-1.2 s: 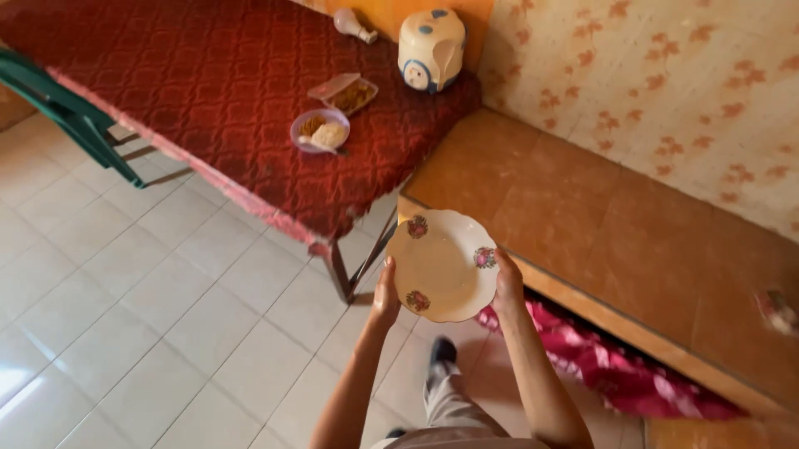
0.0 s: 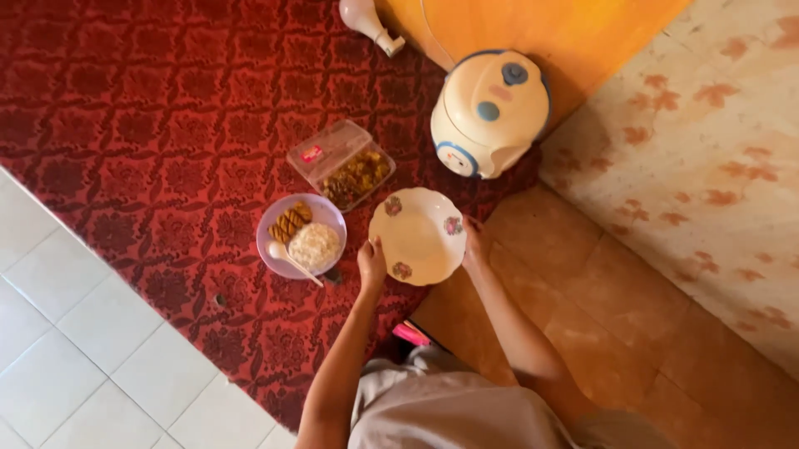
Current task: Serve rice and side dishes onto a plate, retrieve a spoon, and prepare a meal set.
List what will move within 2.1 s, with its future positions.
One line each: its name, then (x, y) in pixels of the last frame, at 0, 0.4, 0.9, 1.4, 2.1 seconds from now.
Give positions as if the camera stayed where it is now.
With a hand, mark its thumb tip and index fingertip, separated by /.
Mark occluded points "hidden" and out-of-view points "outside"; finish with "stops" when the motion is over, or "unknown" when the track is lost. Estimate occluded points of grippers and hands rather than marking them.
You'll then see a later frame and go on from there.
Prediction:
white rice paddle: (504, 158) (504, 158) (504, 158) (501, 150) (512, 115)
left hand: (376, 234)/(381, 246) (382, 233)/(380, 238) (374, 231)/(371, 239) (369, 230)/(357, 215) (369, 226)/(364, 213)
right hand: (465, 219)/(463, 217) (458, 217)/(455, 214) (481, 180)/(501, 175) (476, 171)/(491, 170) (495, 149)/(510, 144)

